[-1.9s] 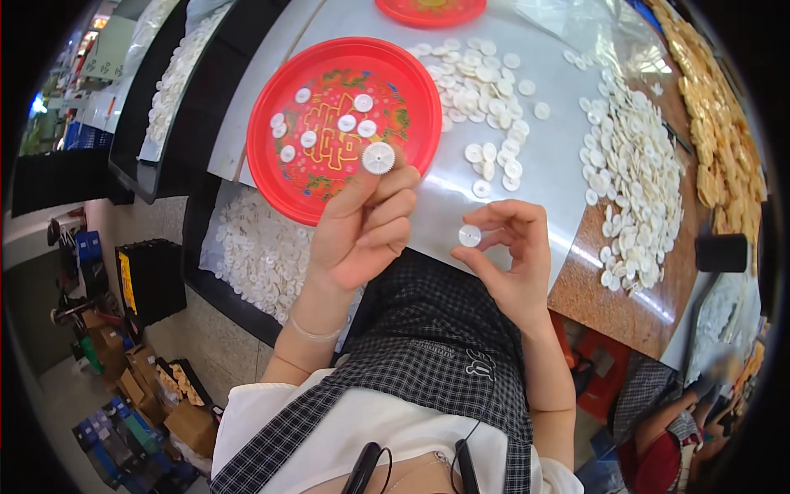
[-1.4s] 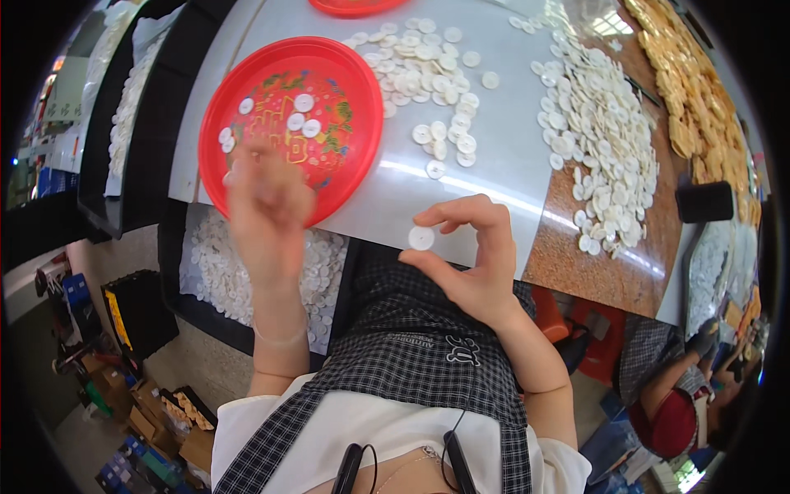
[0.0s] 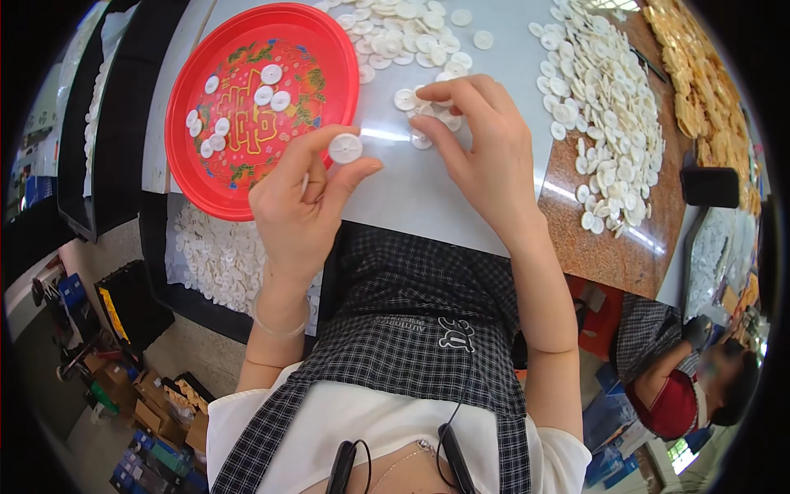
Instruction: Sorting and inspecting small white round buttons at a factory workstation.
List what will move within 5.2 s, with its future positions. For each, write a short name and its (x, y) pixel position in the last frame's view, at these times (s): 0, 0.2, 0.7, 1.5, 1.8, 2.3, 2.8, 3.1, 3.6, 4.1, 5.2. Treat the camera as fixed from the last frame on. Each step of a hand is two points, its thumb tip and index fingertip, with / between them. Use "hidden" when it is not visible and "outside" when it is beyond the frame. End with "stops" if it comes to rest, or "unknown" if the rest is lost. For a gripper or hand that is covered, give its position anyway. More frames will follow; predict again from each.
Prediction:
white round button: (346, 148) (327, 136) (256, 117) stops
white round button: hidden hidden hidden (351, 144) (341, 141) (304, 126) (305, 157) stops
white round button: hidden hidden hidden hidden hidden hidden hidden hidden (417, 149) (424, 168) hidden
left hand: (368, 161)/(342, 130) (348, 148)/(320, 117) (388, 176)/(368, 127) (369, 165)/(350, 120) (359, 160)/(340, 117) (331, 144)/(305, 107) (326, 255)/(331, 221) (276, 263)/(270, 239) (425, 164)/(408, 121) (440, 190)/(423, 150) (419, 156)/(429, 123)
right hand: (425, 112)/(432, 95) (424, 120)/(428, 107) (402, 135)/(409, 116) (378, 158)/(369, 146) (390, 104)/(384, 83) (405, 100)/(405, 87) (454, 97)/(454, 86) (465, 108)/(467, 96) (432, 142)/(436, 142) (441, 157)/(437, 162) (468, 158)/(472, 150)

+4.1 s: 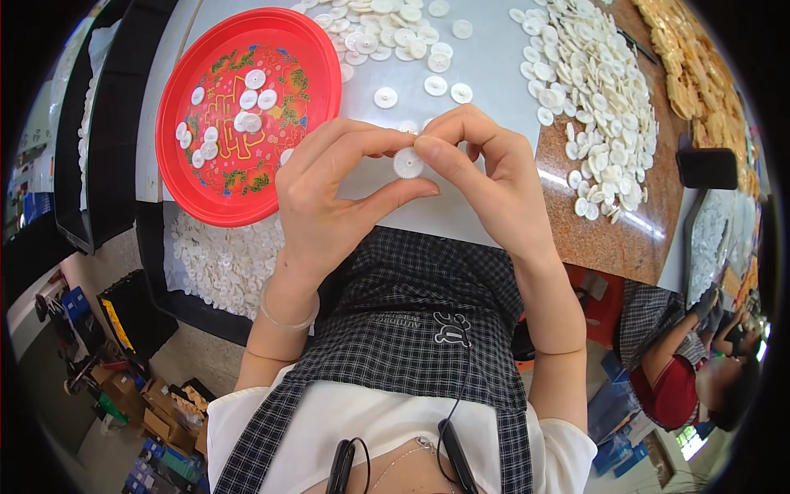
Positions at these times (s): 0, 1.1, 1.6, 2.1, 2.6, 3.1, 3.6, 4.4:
white round button: hidden (410, 138) (397, 153) (383, 145) (331, 174) hidden hidden hidden
white round button: hidden (434, 143) (435, 144) (417, 155) (399, 166) (404, 174) (297, 258) hidden
white round button: (462, 93) (462, 93) (462, 93) (462, 93) (462, 93) (462, 93) (462, 93) (459, 135)
left hand: (425, 183)/(405, 144) (405, 151)/(412, 117) (371, 136)/(425, 136) (352, 133)/(411, 127) (391, 204)/(378, 144) (418, 204)/(412, 154) (299, 282)/(292, 237) (388, 134)/(408, 106)
right hand: (423, 150)/(421, 156) (454, 150)/(457, 142) (478, 149)/(469, 146) (418, 179)/(413, 143) (413, 163)/(422, 140) (439, 159)/(460, 153) (498, 97)/(504, 85) (456, 150)/(468, 140)

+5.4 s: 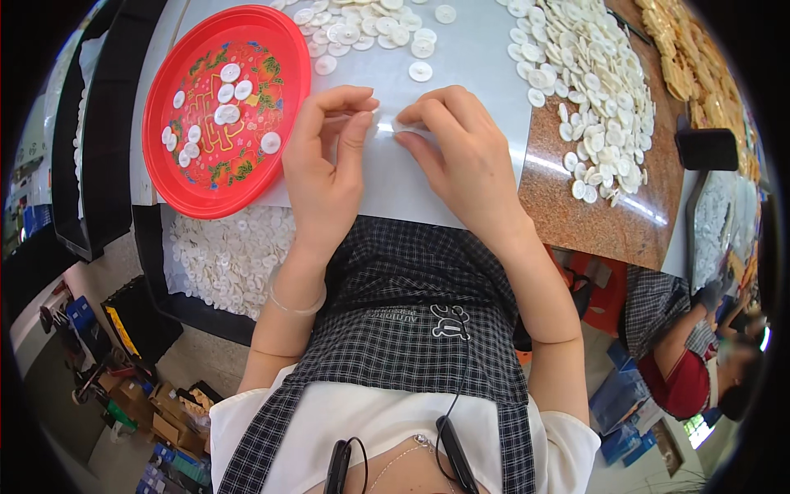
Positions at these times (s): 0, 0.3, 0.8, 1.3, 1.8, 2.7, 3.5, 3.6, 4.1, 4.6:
red round plastic tray: (227, 111) (227, 111) (227, 111) (227, 111) (227, 111) (227, 111) (227, 111) (227, 111) (209, 102) (192, 83)
white round button: (372, 120) (373, 127) (383, 138) hidden hidden hidden (165, 142) hidden hidden hidden
white round button: hidden hidden (438, 127) (433, 144) (426, 153) (422, 158) hidden hidden hidden hidden
small pile of white buttons: (360, 22) (360, 22) (360, 22) (360, 22) (360, 22) (360, 22) (360, 22) (360, 22) (363, 6) (383, 55)
left hand: (364, 115)/(364, 96) (331, 114)/(351, 97) (340, 120)/(367, 108) (381, 136)/(413, 121) (398, 153)/(423, 127) (384, 147)/(394, 128) (186, 128)/(170, 104) (223, 136)/(205, 109) (277, 155)/(278, 136) (244, 141)/(245, 127)
right hand: (410, 137)/(412, 121) (426, 139)/(428, 131) (437, 142)/(434, 118) (431, 161)/(447, 147) (424, 171)/(487, 103) (415, 186)/(496, 98) (318, 238)/(306, 213) (337, 178)/(328, 147) (288, 20)/(273, 1) (324, 44)/(306, 22)

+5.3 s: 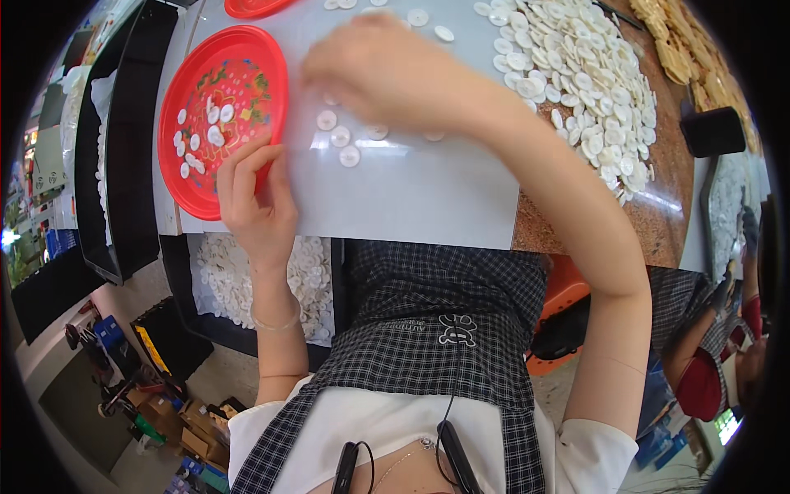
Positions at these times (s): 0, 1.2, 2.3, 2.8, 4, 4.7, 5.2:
red round plastic tray: (223, 122) (256, 98) stops
white round button: hidden hidden (444, 212) (426, 210) hidden hidden hidden
small pile of white buttons: (370, 111) (396, 111) stops
left hand: (276, 157)/(276, 148) (341, 180)/(340, 171) (409, 198)/(441, 180) (396, 202)/(429, 176) (428, 227)/(407, 186) (422, 220)/(394, 169) (443, 222)/(426, 185)
right hand: (325, 89)/(318, 71) (504, 128)/(496, 102) (451, 230)/(496, 165) (464, 206)/(511, 144) (456, 188)/(450, 164) (458, 167)/(439, 152) (446, 186)/(456, 162)

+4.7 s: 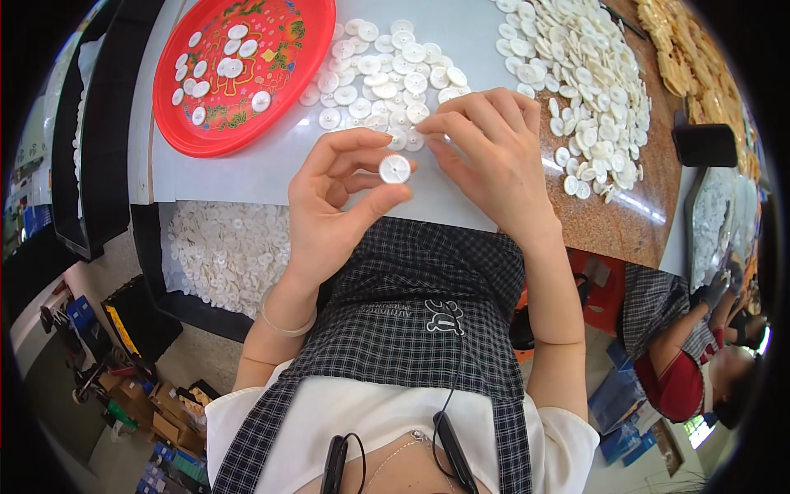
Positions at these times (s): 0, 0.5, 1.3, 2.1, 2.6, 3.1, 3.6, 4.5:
white round button: hidden hidden hidden (396, 157) (343, 198) (357, 192) (284, 177) hidden
white round button: hidden hidden hidden hidden (393, 161) (407, 166) (402, 174) (343, 188)
left hand: (406, 193)/(381, 138) (428, 196)/(414, 156) (418, 191)/(403, 152) (279, 265)/(270, 217) (362, 222)/(349, 187) (375, 215)/(361, 179) (305, 208)/(293, 168) (358, 214)/(345, 172)
right hand: (446, 143)/(429, 125) (435, 158)/(449, 134) (419, 157)/(421, 137) (397, 171)/(399, 146) (388, 181)/(389, 147) (401, 176)/(407, 151) (399, 181)/(405, 162) (381, 180)/(366, 152)

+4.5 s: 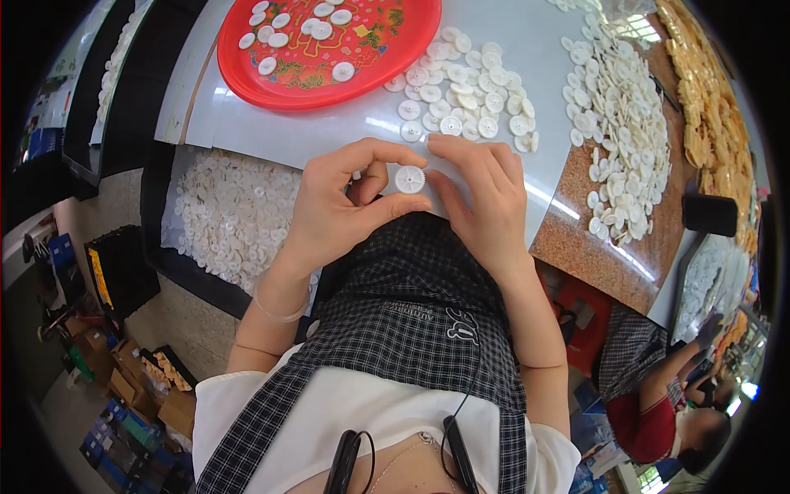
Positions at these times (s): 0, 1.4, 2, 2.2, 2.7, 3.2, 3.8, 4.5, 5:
white round button: hidden hidden (429, 200) (406, 199) (398, 199) (329, 158) hidden hidden hidden
white round button: hidden (410, 109) (410, 109) (410, 109) (410, 109) (409, 163) (419, 192) (385, 178) (369, 186)
white round button: hidden hidden hidden hidden hidden hidden hidden (444, 163) (419, 177)
left hand: (416, 207)/(417, 165) (426, 208)/(419, 170) (296, 245)/(287, 179) (395, 239)/(392, 172) (410, 228)/(400, 181) (301, 136)/(333, 143) (428, 217)/(427, 177) (426, 202)/(418, 162) (435, 204)/(426, 163)
right hand: (438, 182)/(439, 152) (429, 194)/(421, 155) (440, 204)/(454, 175) (423, 200)/(451, 139) (430, 163)/(428, 127) (416, 206)/(413, 173) (443, 183)/(462, 158) (451, 172)/(472, 135) (440, 168)/(425, 135)

